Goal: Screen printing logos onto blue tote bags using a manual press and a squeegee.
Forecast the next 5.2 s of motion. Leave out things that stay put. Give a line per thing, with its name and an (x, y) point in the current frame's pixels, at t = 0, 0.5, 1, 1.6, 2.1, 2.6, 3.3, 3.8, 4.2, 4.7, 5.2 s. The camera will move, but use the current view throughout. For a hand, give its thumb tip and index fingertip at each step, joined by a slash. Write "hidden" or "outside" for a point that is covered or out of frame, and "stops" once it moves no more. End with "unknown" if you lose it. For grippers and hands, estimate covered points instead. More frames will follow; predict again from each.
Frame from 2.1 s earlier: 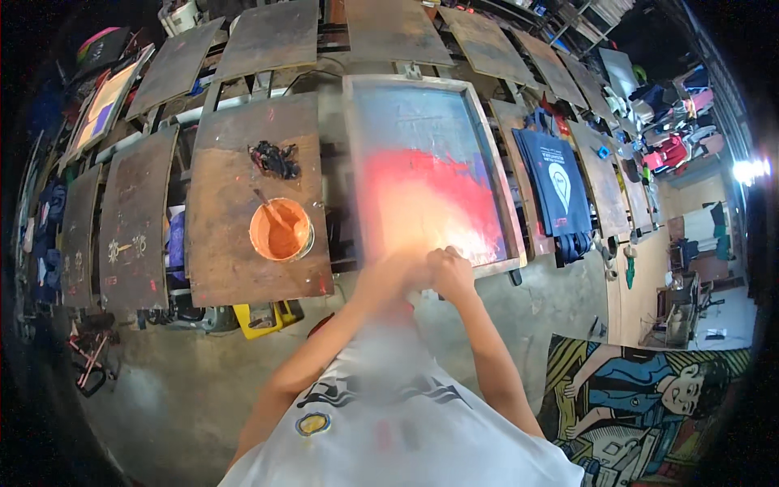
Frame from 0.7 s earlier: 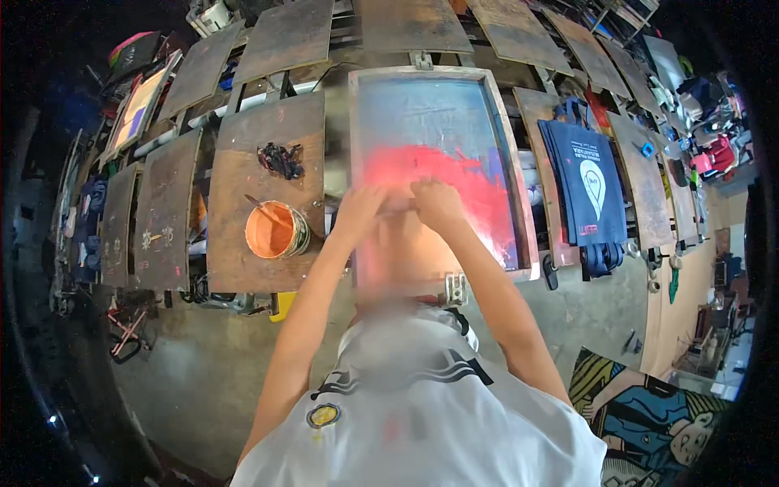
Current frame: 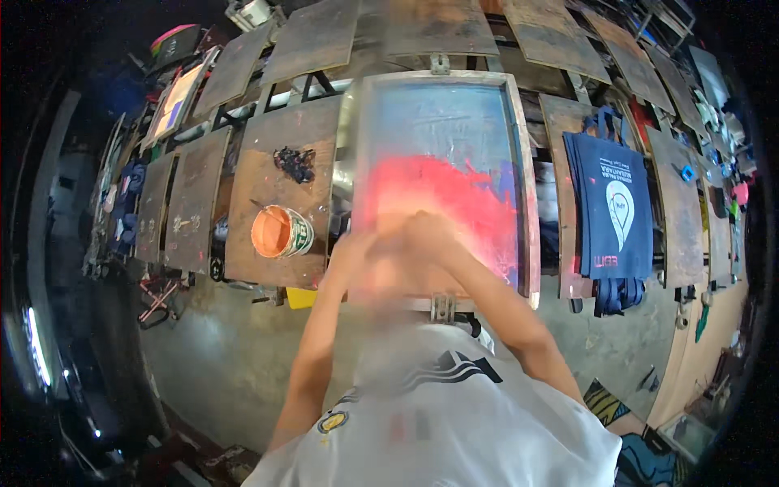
wooden squeegee: (387, 241) (395, 284) (390, 269) (400, 247) (395, 258) (398, 264) (404, 250) (388, 260) (400, 244) (399, 261) (398, 263)
left hand: (378, 254)/(375, 242) (384, 298)/(380, 285) (376, 284)/(375, 263) (384, 253)/(390, 235) (381, 265)/(384, 247) (380, 282)/(382, 258) (387, 260)/(393, 239) (376, 266)/(376, 247) (389, 252)/(393, 233) (386, 265)/(387, 246) (384, 270)/(384, 252)
right hand: (411, 251)/(414, 241) (414, 284)/(413, 273) (417, 279)/(416, 271) (418, 264)/(423, 252) (415, 270)/(415, 260) (417, 284)/(419, 267) (425, 260)/(429, 247) (407, 275)/(409, 263) (423, 259)/(426, 254) (411, 285)/(419, 270) (416, 279)/(424, 263)

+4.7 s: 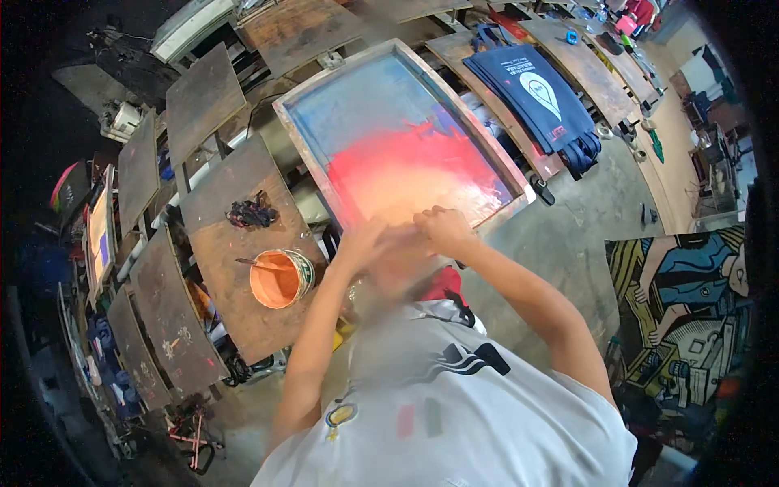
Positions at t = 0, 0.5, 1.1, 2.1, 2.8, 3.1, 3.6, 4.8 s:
wooden squeegee: (403, 234) (404, 234) (399, 222) (427, 213) (431, 203) (426, 202) (397, 206) (439, 179)
left hand: (394, 244)/(384, 228) (397, 248)/(386, 232) (387, 225)/(389, 210) (436, 230)/(423, 219) (418, 217)/(411, 202) (423, 222)/(412, 209) (412, 222)/(396, 223) (419, 184)/(420, 167)
right hand: (426, 247)/(424, 230) (427, 239)/(425, 220) (422, 234)/(422, 221) (446, 217)/(434, 208) (462, 211)/(450, 192) (448, 187)/(441, 177) (389, 181)/(377, 185) (467, 197)/(471, 183)

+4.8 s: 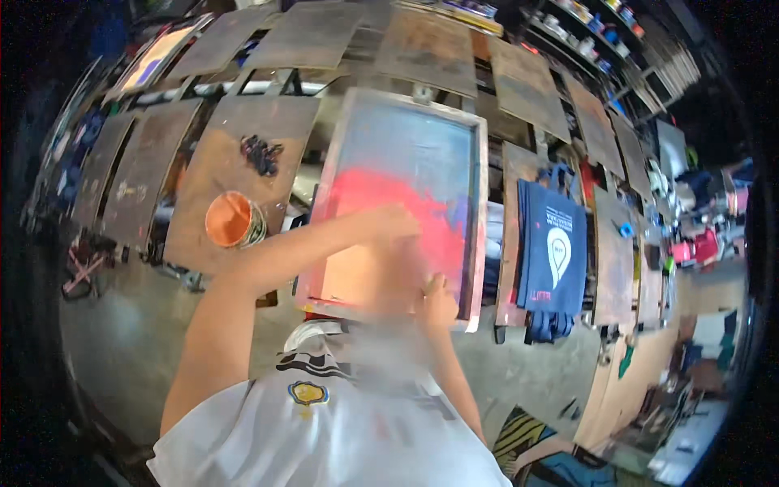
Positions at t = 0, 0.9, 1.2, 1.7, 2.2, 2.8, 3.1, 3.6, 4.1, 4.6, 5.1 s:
wooden squeegee: (414, 259) (356, 235) (353, 252) (346, 249) (349, 236) (380, 251) (369, 263) (434, 262) (370, 244) (387, 246) (412, 265)
left hand: (396, 250)/(409, 238) (330, 232)/(335, 221) (330, 263)/(327, 249) (328, 262)/(322, 254) (351, 262)/(332, 260) (366, 257)/(357, 237) (354, 267)/(355, 247) (419, 256)/(426, 240) (361, 244)/(356, 224) (374, 247)/(367, 226) (401, 261)/(403, 238)
right hand: (422, 291)/(435, 283) (382, 242)/(384, 239) (381, 247)/(380, 244) (372, 245)/(370, 238) (362, 214)/(354, 214) (407, 255)/(409, 253) (388, 285)/(397, 284) (426, 291)/(443, 289) (388, 263)/(398, 250) (400, 268)/(412, 253) (420, 286)/(435, 278)

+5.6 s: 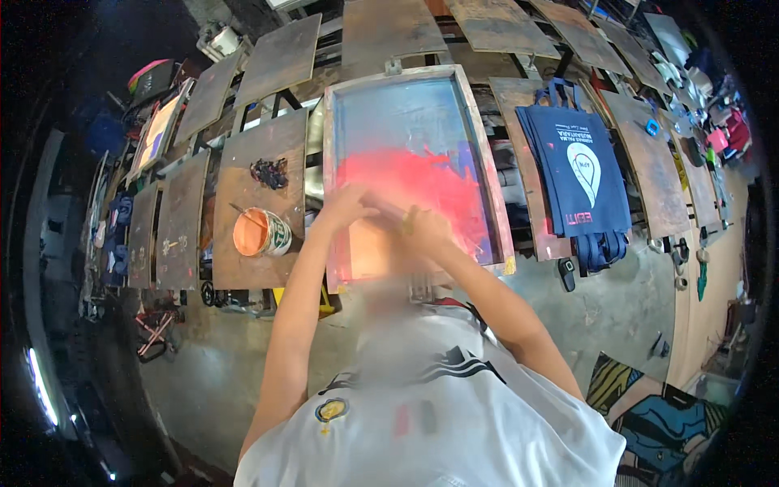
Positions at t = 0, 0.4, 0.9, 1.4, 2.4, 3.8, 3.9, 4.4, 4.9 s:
wooden squeegee: (386, 209) (431, 220) (426, 218) (392, 211) (402, 232) (371, 239) (372, 238) (384, 214) (363, 237)
left hand: (376, 211)/(372, 190) (421, 215)/(425, 193) (415, 213)/(417, 190) (386, 206)/(389, 185) (390, 228)/(404, 205) (353, 255)/(353, 231) (350, 251)/(353, 228) (363, 224)/(361, 205) (353, 250)/(344, 234)
right hand: (406, 227)/(417, 218) (432, 250)/(450, 241) (427, 247)/(450, 234) (394, 242)/(418, 231) (388, 257)/(414, 260) (399, 250)/(398, 233) (398, 254)/(399, 232) (413, 221)/(415, 211) (395, 236)/(391, 223)

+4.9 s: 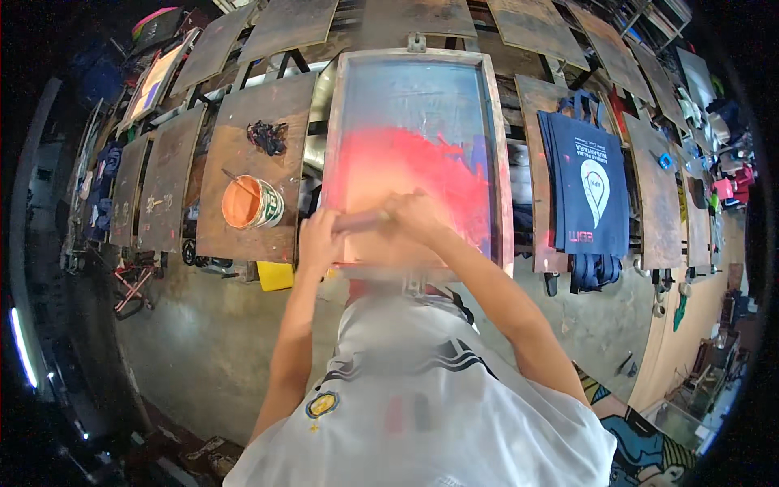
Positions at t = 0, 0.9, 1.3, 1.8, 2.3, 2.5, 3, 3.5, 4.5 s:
wooden squeegee: (362, 222) (445, 219) (405, 195) (465, 224) (442, 200) (468, 215) (418, 183) (434, 183) (426, 192)
left hand: (349, 234)/(342, 217) (423, 215)/(442, 193) (391, 194)/(400, 169) (446, 215)/(468, 196) (425, 193)/(445, 174) (454, 197)/(468, 184) (400, 178)/(418, 156) (416, 184)/(429, 159) (408, 189)/(425, 165)
right hand: (395, 225)/(393, 210) (440, 247)/(463, 246) (408, 222)/(430, 216) (459, 249)/(480, 249) (432, 228)/(457, 228) (455, 236)/(481, 232) (419, 208)/(441, 205) (436, 209)/(457, 202) (429, 219)/(449, 214)

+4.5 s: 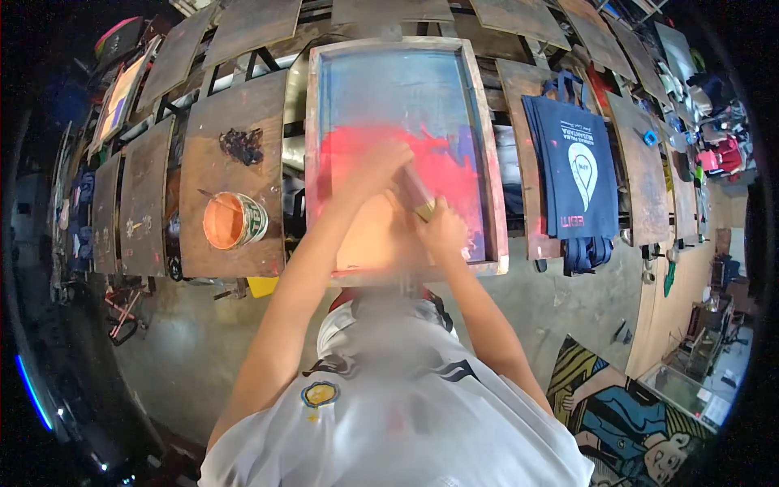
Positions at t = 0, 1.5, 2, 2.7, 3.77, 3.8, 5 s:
wooden squeegee: (414, 190) (422, 181) (412, 189) (464, 210) (375, 193) (373, 191) (363, 182)
left hand: (395, 188)/(411, 162) (403, 189)/(404, 159) (390, 194)/(401, 166) (437, 208)/(457, 184) (358, 196)/(362, 167) (356, 198)/(362, 168) (350, 197)/(346, 167)
right hand: (418, 218)/(439, 210) (433, 207)/(452, 197) (412, 218)/(437, 204) (457, 237)/(474, 227) (378, 220)/(400, 203) (378, 220)/(400, 203) (384, 197)/(396, 182)

